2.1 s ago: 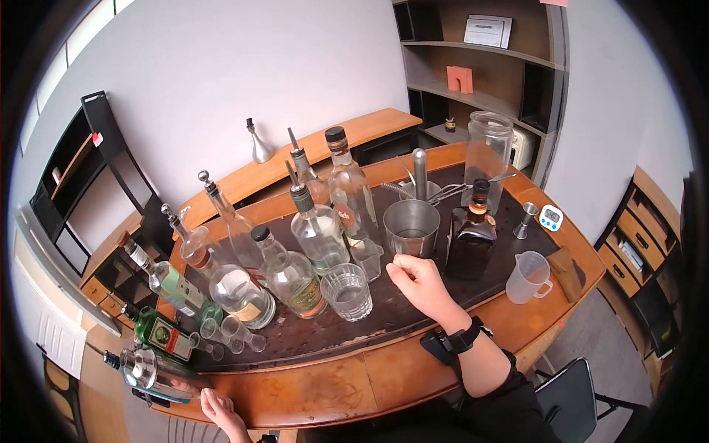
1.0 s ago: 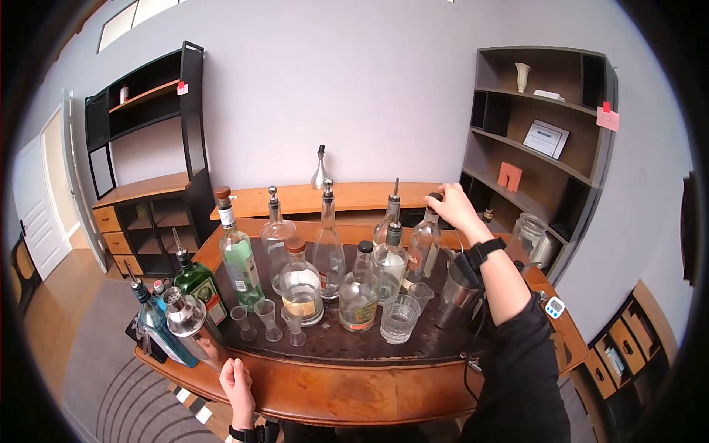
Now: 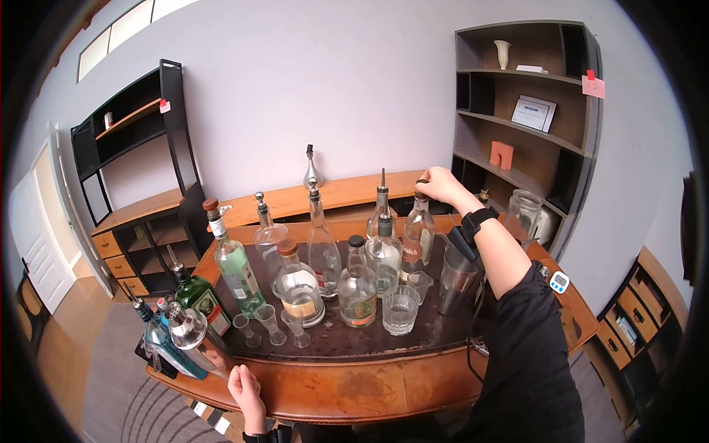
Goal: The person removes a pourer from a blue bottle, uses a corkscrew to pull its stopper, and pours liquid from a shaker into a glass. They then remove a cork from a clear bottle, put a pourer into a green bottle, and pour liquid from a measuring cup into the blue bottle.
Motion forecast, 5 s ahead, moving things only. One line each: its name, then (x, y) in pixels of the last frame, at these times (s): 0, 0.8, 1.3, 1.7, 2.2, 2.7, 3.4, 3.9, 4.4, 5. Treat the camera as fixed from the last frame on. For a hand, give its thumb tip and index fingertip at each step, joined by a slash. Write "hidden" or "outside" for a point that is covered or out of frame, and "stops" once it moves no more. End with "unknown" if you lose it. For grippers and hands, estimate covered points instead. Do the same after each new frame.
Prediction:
black-topped cork stopper: (422, 183) (424, 184) (424, 184) (425, 184) (425, 184) (419, 185) (430, 175) (439, 156) (423, 176) (421, 185)
right hand: (417, 189)/(425, 191) (416, 188)/(429, 188) (415, 187)/(427, 187) (416, 188)/(424, 189) (416, 187)/(425, 190) (406, 185)/(413, 189) (419, 168)/(418, 175) (444, 144)/(412, 155) (415, 170)/(418, 173) (424, 168)/(423, 172)

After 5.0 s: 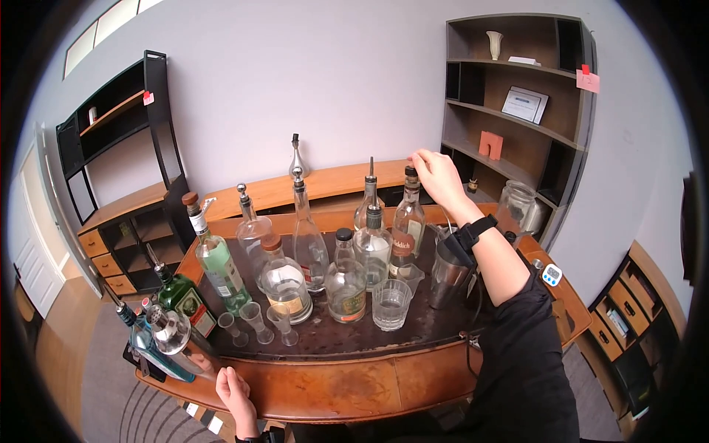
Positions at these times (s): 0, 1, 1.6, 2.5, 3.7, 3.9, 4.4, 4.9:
left hand: (229, 367)/(235, 383) (225, 367)/(235, 381) (228, 366)/(232, 367) (229, 367)/(235, 381) (231, 368)/(237, 382) (232, 368)/(241, 381) stops
right hand: (416, 156)/(414, 161) (387, 232)/(393, 235) (430, 304)/(424, 299) (511, 232)/(516, 227) (513, 239)/(515, 228) (511, 241)/(512, 230) (519, 227)/(517, 221) (476, 266)/(478, 287)

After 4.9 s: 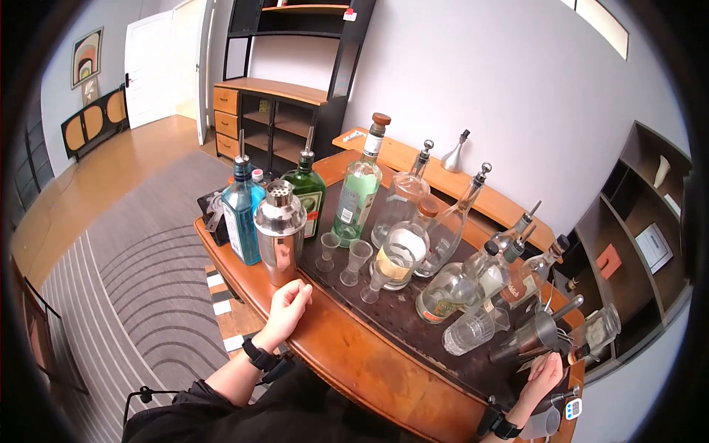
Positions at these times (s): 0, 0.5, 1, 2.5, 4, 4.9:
left hand: (309, 286)/(307, 303) (308, 285)/(303, 300) (314, 287)/(312, 292) (316, 289)/(315, 301) (318, 291)/(316, 301) (442, 225)/(446, 207)

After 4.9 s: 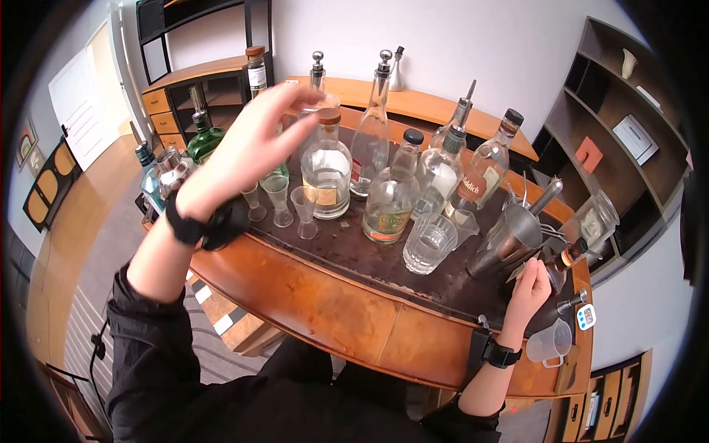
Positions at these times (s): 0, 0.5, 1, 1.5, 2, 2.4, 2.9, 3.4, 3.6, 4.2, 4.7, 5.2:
brown wooden-topped cork: (329, 114) (331, 114) (330, 112) (331, 69) (330, 93) (331, 102) (330, 115) stops
steel cocktail shaker with strainer top: (175, 173) (175, 173) (175, 173) (175, 173) (175, 173) (175, 173) (175, 173) (175, 173) (175, 173) (175, 173) (184, 207) (374, 247)
left hand: (312, 121)/(317, 101) (332, 115)/(334, 101) (329, 126)/(338, 113) (329, 51)/(349, 66) (333, 75)/(347, 82) (338, 112)/(338, 102) (334, 124)/(332, 110) (377, 76)/(369, 52) (374, 108)/(372, 87) (188, 229)/(151, 203) (208, 221)/(174, 195) (366, 302)/(345, 225)

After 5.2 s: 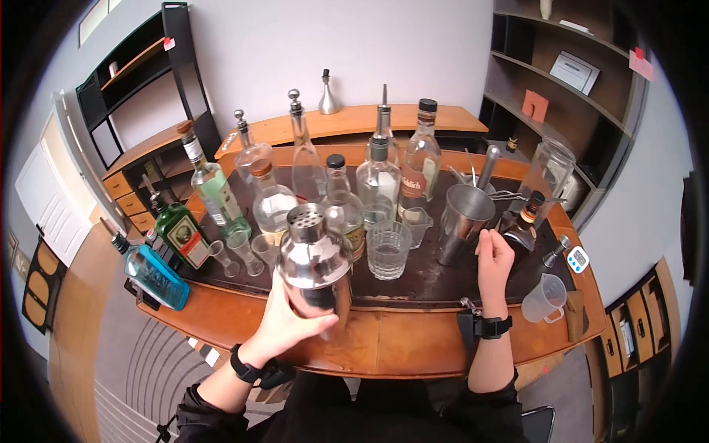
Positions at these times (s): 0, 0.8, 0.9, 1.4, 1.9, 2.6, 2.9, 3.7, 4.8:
steel cocktail shaker with strainer top: (316, 271) (309, 236) (309, 236) (304, 233) stops
blue glass bottle: (155, 276) (155, 276) (155, 276) (155, 276) (155, 276) (161, 286) (200, 307) (336, 328) (331, 331)
metal pourer spout: (110, 229) (110, 229) (110, 229) (110, 229) (110, 229) (111, 239) (126, 239) (324, 291) (301, 299)
left hand: (333, 319)/(298, 258) (329, 264)/(291, 231) (323, 265)/(290, 231) (247, 316)/(250, 300) (207, 339)/(211, 330) (160, 288)/(133, 273) (189, 320)/(165, 282) (331, 369)/(307, 292) (326, 329)/(309, 296)

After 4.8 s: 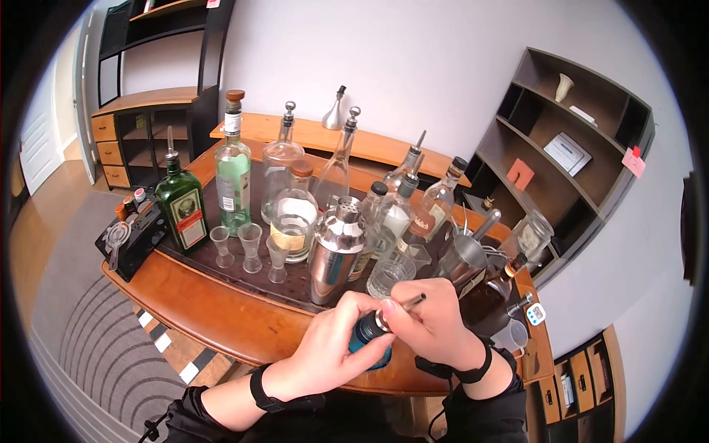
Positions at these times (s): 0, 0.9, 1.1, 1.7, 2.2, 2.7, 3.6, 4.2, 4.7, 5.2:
blue glass bottle: (372, 341) (359, 368) (372, 354) (393, 346) (393, 344) (386, 339) (367, 340) (425, 362) stops
metal pourer spout: (401, 309) (430, 324) (463, 281) (503, 319) (521, 338) stops
folding metal corkscrew: (485, 333) (485, 333) (485, 333) (485, 333) (472, 330) (464, 330) (460, 318) (480, 327) (433, 339) (435, 339)
left hand: (390, 338)/(379, 308) (348, 336)/(330, 283) (363, 337)/(350, 296) (393, 340)/(371, 304) (388, 341)/(368, 303) (388, 342)/(369, 303) (382, 343)/(370, 308) (389, 383)/(388, 348) (349, 365)/(337, 344) (347, 359)/(346, 337)
right hand: (378, 310)/(396, 316) (393, 316)/(409, 315) (424, 277)/(425, 298) (466, 328)/(472, 333) (454, 342)/(461, 339) (452, 346)/(458, 335) (450, 335)/(448, 324) (448, 341)/(439, 304) (399, 378)/(379, 332) (405, 380)/(390, 349)

